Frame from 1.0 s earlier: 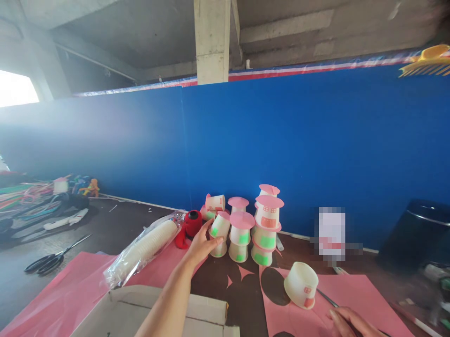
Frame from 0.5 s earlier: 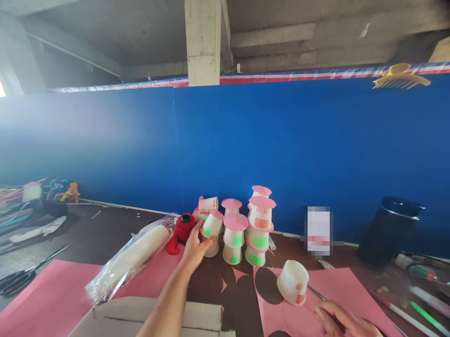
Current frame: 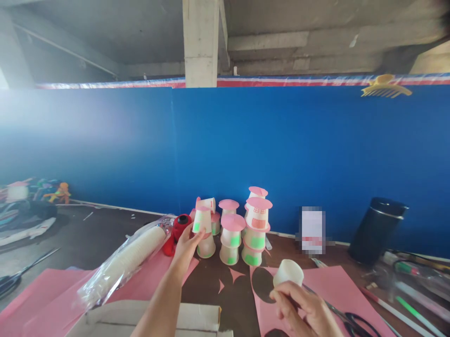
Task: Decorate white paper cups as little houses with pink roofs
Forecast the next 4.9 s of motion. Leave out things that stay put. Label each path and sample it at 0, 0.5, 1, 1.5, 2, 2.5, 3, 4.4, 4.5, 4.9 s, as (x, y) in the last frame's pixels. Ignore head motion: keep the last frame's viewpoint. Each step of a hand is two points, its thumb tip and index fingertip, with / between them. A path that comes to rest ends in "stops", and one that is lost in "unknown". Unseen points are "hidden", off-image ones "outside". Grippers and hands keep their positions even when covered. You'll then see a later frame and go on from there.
white paper cup with green print: (202, 221) (197, 218) (203, 211) (265, 239) (290, 264) (295, 267) (307, 263) (335, 258) (332, 258) (324, 254)
pink paper circle: (203, 208) (196, 205) (203, 194) (274, 217) (293, 241) (297, 244) (318, 285) (307, 284) (313, 294) outside
left hand: (204, 229)/(202, 220) (199, 224)/(199, 217) (203, 221)/(199, 205) (269, 257)/(259, 223) (297, 279)/(289, 257) (300, 277)/(297, 266) (300, 298)/(309, 288) (304, 286)/(293, 286) (309, 298)/(298, 298) (306, 336)/(297, 329)
right hand: (274, 293)/(276, 309) (219, 261)/(219, 274) (222, 222)/(219, 229) (278, 259)/(277, 274) (307, 289)/(306, 294) (313, 292)/(312, 299) (323, 284)/(332, 298) (356, 280)/(356, 284) (352, 280)/(352, 282) (340, 277)/(342, 280)

